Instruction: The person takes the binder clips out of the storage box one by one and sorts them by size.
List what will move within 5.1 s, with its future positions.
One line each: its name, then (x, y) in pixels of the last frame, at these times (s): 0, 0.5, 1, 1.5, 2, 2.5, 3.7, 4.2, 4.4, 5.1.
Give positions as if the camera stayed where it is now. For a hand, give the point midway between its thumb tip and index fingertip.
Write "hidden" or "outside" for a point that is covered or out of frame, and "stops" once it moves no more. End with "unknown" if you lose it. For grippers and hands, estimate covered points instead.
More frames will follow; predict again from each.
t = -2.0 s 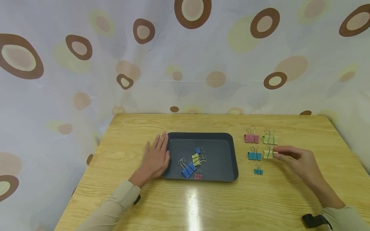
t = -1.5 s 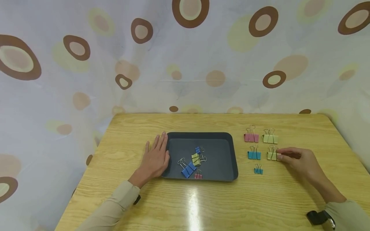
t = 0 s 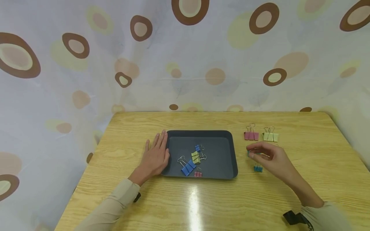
small pink binder clip: (198, 174) (198, 174) (198, 174) (198, 174) (197, 173) (200, 165) (227, 164) (244, 162) (253, 164) (271, 165)
right hand: (250, 150) (229, 153) (209, 164) (202, 169) (202, 170) (204, 163) (230, 161) (248, 160) (257, 161) (276, 163)

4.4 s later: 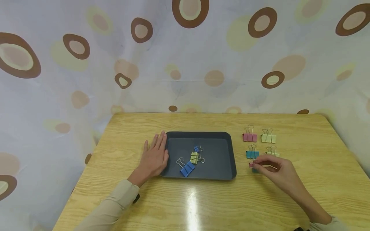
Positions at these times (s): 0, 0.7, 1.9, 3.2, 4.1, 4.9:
small pink binder clip: (251, 165) (270, 166) (272, 174) hidden (274, 174) (274, 174)
right hand: (255, 163) (274, 165) (274, 170) (244, 151) (200, 162) (187, 164)

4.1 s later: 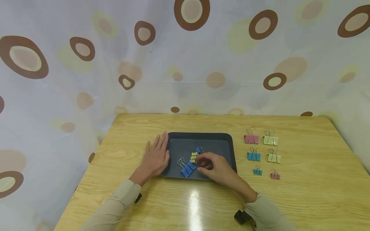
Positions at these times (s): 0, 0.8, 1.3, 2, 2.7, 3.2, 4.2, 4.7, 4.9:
large blue binder clip: (188, 169) (186, 169) (186, 170) (194, 164) (214, 152) (232, 141) (269, 135) (288, 137) (290, 138)
right hand: (201, 163) (188, 165) (189, 165) (199, 159) (219, 149) (237, 138) (274, 135) (293, 136) (295, 136)

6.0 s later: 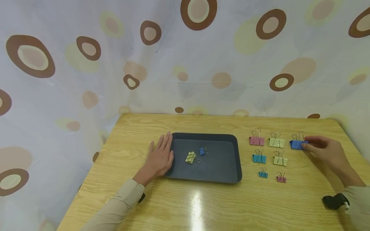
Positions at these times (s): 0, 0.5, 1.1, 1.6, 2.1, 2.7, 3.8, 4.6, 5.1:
medium yellow binder clip: (191, 157) (191, 157) (191, 157) (191, 157) (191, 157) (191, 157) (190, 158) (201, 155) (209, 153)
right hand: (303, 141) (304, 137) (278, 143) (249, 149) (220, 155) (202, 159) (193, 157) (205, 153) (213, 150)

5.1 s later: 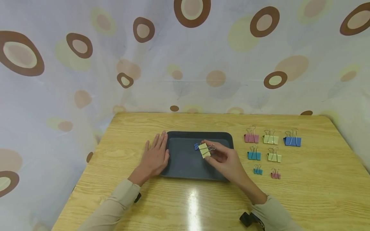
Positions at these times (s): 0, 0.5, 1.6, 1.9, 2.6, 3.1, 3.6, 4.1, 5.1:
medium yellow binder clip: (205, 151) (206, 157) (234, 158) (246, 157) (271, 156) (288, 156) (296, 157) (296, 161) (296, 162)
right hand: (208, 148) (212, 155) (242, 155) (252, 155) (277, 154) (291, 154) (299, 154) (299, 158) (302, 156)

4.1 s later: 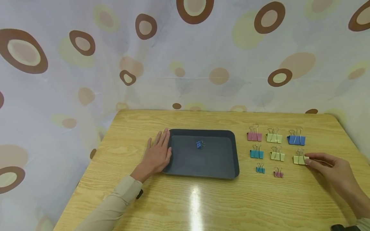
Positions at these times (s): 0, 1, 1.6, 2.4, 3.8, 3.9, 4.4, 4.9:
right hand: (302, 157) (306, 155) (291, 151) (247, 147) (210, 142) (209, 142) (203, 144) (202, 145)

